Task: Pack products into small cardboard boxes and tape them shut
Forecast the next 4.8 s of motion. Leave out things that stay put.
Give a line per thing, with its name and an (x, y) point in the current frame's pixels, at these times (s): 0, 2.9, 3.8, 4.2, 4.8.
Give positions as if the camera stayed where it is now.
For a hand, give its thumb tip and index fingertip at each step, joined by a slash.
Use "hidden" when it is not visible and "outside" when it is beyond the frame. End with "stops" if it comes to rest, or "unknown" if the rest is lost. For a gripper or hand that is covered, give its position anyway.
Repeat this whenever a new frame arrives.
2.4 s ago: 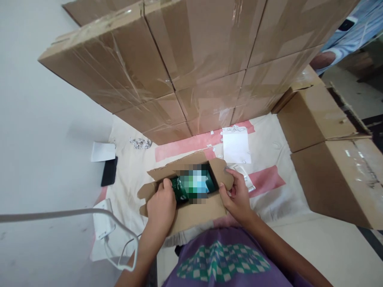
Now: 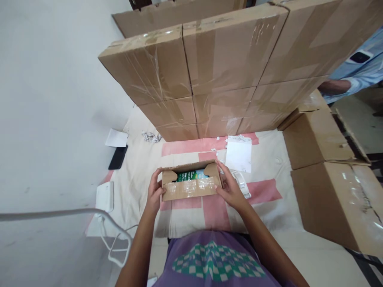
left hand: (164, 189)/(161, 170) (161, 198)/(154, 184) (249, 198)/(251, 180) (247, 197)/(244, 172) (248, 195)/(241, 171)

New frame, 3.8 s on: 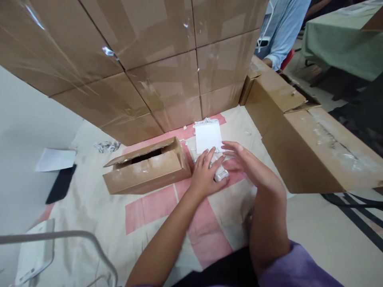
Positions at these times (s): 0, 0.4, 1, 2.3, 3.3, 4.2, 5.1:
white tape dispenser: (219, 169) (217, 168) (215, 166) (212, 165) stops
left hand: (228, 177)/(224, 157) (226, 177)/(213, 149) (227, 175)/(211, 150) (221, 171)/(205, 147) (224, 174)/(206, 148) stops
right hand: (235, 145)/(221, 143) (232, 150)/(221, 148) (224, 154)/(221, 151) (216, 172)/(226, 168) (221, 175)/(227, 172) stops

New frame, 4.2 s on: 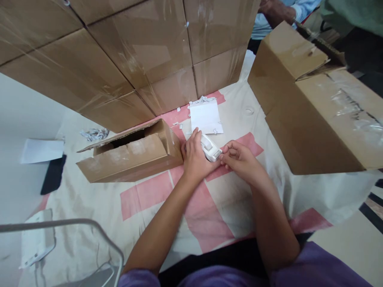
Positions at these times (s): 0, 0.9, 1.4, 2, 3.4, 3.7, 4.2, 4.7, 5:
left hand: (222, 157)/(202, 131) (220, 158)/(202, 132) (219, 158)/(202, 132) (209, 153)/(202, 134) (210, 147)/(201, 133) (211, 147)/(202, 133) (222, 165)/(211, 133) stops

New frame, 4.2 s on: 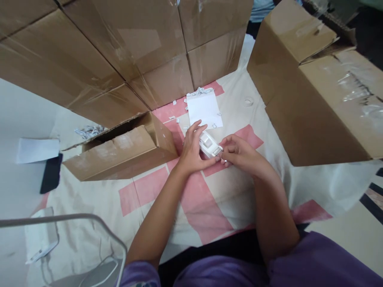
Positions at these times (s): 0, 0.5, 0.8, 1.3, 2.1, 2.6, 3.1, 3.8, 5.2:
left hand: (220, 159)/(208, 126) (218, 158)/(207, 125) (218, 157)/(207, 126) (220, 158)/(208, 126) (222, 164)/(209, 126) (219, 158)/(206, 127) (209, 147)/(205, 126) (210, 155)/(210, 140) (90, 158)/(88, 150)
right hand: (218, 156)/(223, 146) (216, 156)/(222, 146) (215, 156)/(221, 147) (216, 155)/(222, 148) (220, 155)/(221, 150) (220, 156)/(222, 150) (222, 154)/(223, 145) (221, 158)/(221, 146) (134, 138)/(125, 123)

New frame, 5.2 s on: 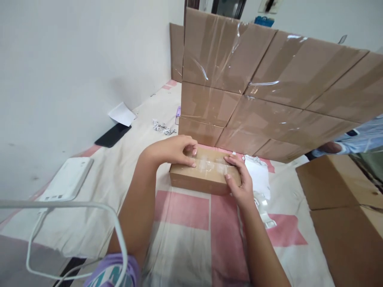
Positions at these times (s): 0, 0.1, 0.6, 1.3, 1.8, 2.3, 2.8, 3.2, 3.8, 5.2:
white label sheet: (259, 175) (259, 175) (259, 175) (259, 175) (253, 176) (247, 174) (264, 182) (256, 178) stops
left hand: (196, 166)/(192, 157) (196, 165)/(194, 151) (201, 156)/(199, 149) (213, 166)/(215, 145) (232, 171)/(234, 163) (257, 198)/(259, 195) (293, 169)/(289, 177) (256, 165)/(256, 160) (253, 163)/(255, 162) (254, 167)/(255, 167)
right hand: (227, 172)/(227, 159) (227, 173)/(227, 160) (228, 173)/(227, 162) (271, 168)/(267, 163) (264, 167)/(261, 166) (264, 169)/(261, 167) (258, 169)/(255, 162) (265, 166)/(262, 165) (267, 165)/(261, 163) (271, 164)/(269, 168)

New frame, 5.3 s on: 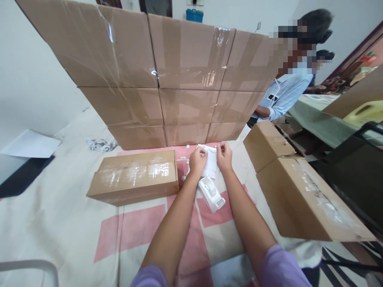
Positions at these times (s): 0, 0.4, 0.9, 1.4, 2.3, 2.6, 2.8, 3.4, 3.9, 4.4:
small cardboard box: (135, 178) (135, 178) (135, 178) (142, 178) (143, 204) (144, 206) (144, 207) (144, 206) (143, 207) (138, 210)
small white sticker: hidden hidden (221, 147) (221, 145) (166, 221) (167, 222) (163, 220) (165, 224) (162, 220) hidden
left hand: (206, 153)/(206, 151) (207, 154)/(209, 154) (208, 155)/(209, 152) (161, 153)/(159, 156) (158, 183)/(154, 186) (159, 183)/(153, 186) (159, 183)/(153, 185) (159, 183)/(154, 185) (159, 183)/(154, 186) (143, 180)/(144, 179)
right hand: (218, 145)/(218, 149) (218, 144)/(218, 148) (219, 144)/(219, 148) (219, 148)/(220, 149) (165, 226)/(169, 222) (171, 226)/(171, 224) (166, 227)/(168, 220) (169, 226)/(168, 225) (167, 218)/(177, 214) (144, 258)/(163, 202)

